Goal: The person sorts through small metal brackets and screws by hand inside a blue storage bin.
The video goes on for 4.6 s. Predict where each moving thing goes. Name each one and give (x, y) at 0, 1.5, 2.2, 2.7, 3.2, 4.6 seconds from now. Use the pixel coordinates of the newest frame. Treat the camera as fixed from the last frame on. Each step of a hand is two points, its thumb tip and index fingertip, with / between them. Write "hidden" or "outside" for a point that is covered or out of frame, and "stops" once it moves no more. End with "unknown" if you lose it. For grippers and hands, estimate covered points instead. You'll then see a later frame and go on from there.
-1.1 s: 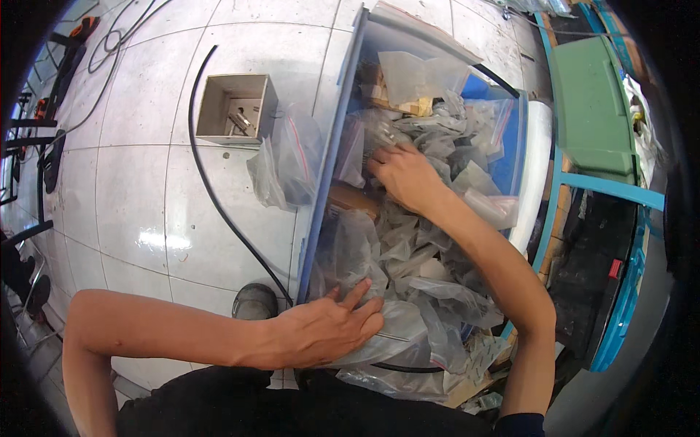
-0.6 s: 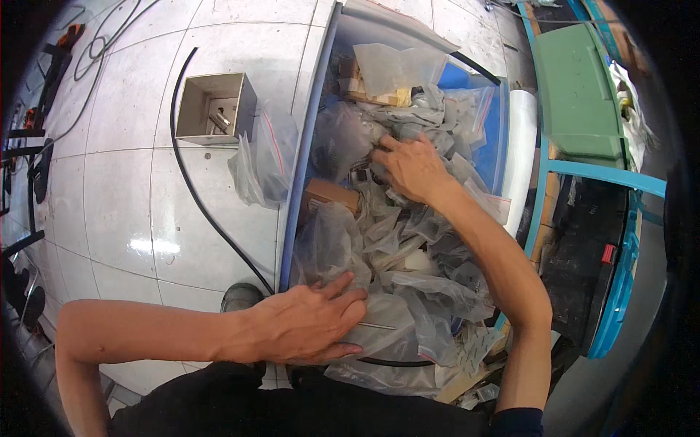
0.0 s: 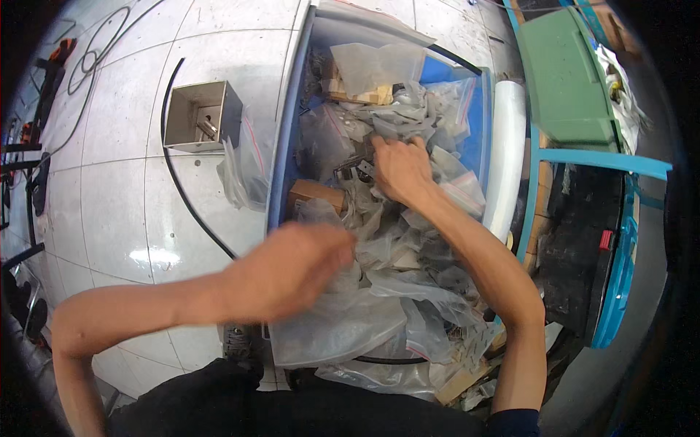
thin metal rod: hidden (268, 92) (171, 67) (185, 70) (269, 150) (328, 103)
small clear zip bag with metal parts: hidden (421, 162) (401, 128) (408, 128) (409, 171) (321, 222)
left hand: (339, 262)/(335, 251) (360, 176)/(295, 150) (309, 111)/(215, 118) (345, 161)/(234, 149) (384, 207)/(268, 204) (351, 181)/(301, 160)
right hand: (376, 164)/(380, 156) (421, 173)/(429, 159) (434, 205)/(411, 138) (412, 198)/(388, 143) (394, 221)/(358, 201) (371, 172)/(373, 148)

